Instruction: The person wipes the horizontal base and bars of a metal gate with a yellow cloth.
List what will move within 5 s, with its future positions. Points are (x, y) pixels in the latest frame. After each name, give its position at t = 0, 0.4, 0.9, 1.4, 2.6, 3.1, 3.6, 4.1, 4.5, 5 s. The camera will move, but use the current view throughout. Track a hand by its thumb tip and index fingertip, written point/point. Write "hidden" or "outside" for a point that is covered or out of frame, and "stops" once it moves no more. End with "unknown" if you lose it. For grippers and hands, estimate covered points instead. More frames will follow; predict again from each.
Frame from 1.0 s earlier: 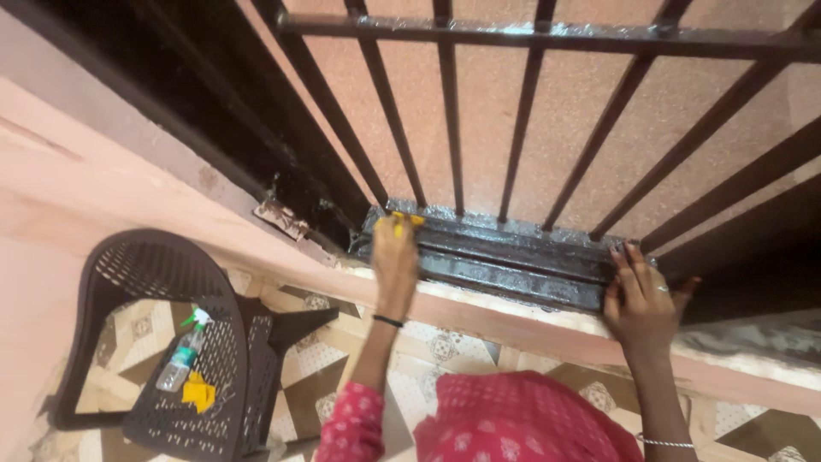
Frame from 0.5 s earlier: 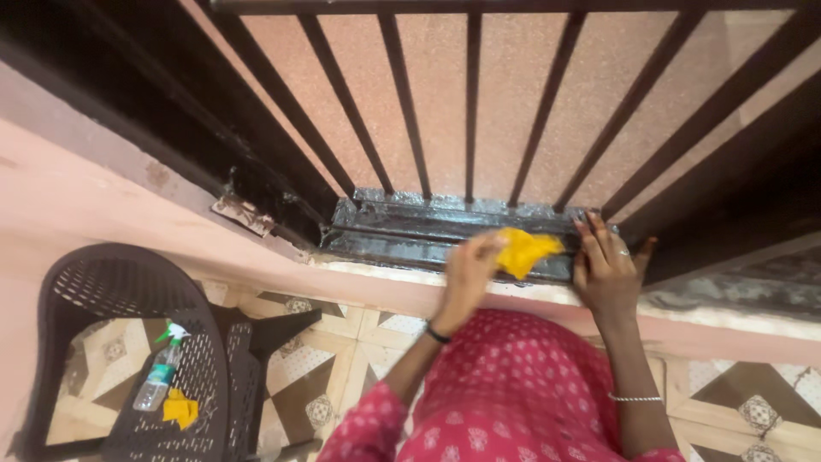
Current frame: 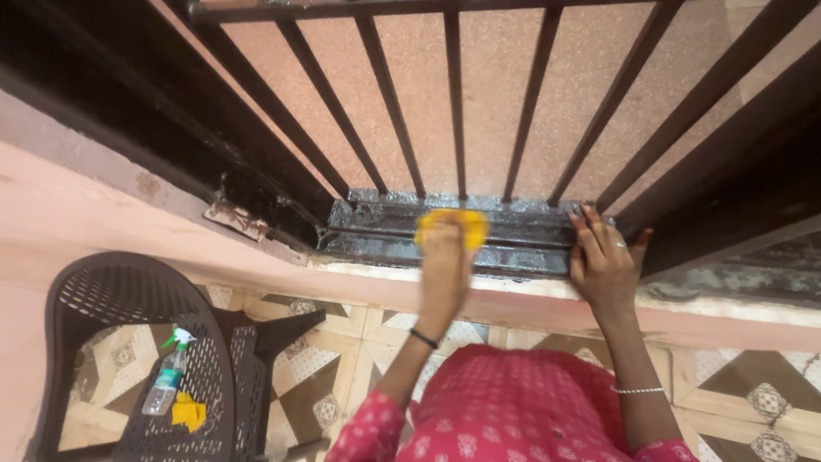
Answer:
yellow cloth: (453, 228) (367, 217) (488, 228) (494, 209) hidden (438, 205) (492, 212) (544, 219) (536, 211) (502, 211)
left hand: (475, 251)/(463, 224) (412, 236)/(382, 206) (506, 257)/(486, 222) (527, 219)/(505, 222) (434, 207)/(421, 204) (433, 207)/(420, 202) (436, 209)/(422, 206) (431, 208)/(417, 207) (427, 204)/(420, 203) (433, 204)/(425, 202)
right hand: (582, 241)/(575, 218) (583, 239)/(576, 216) (582, 240)/(579, 213) (579, 242)/(576, 215) (458, 232)/(485, 210) (415, 249)/(456, 213) (421, 248)/(460, 232) (456, 231)/(498, 247) (492, 243)/(539, 254) (464, 266)/(502, 226)

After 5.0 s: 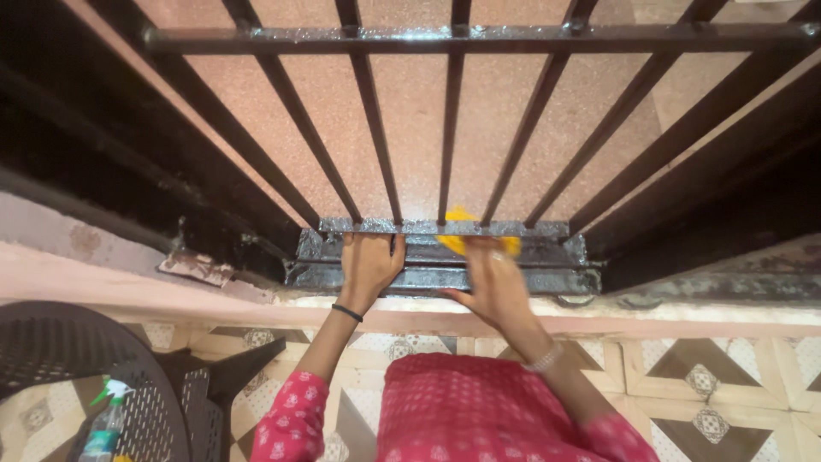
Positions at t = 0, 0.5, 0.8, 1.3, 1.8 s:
yellow cloth: (472, 236) (434, 244) (519, 237) (507, 217) hidden
left hand: (403, 235)/(394, 232) (398, 234)/(392, 234) (398, 231)/(393, 224) (380, 236)/(367, 231) (358, 255)/(354, 251)
right hand: (439, 295)/(472, 250) (401, 305)/(433, 257) (442, 263)/(486, 265) (465, 258)/(505, 256) (350, 269)/(362, 250)

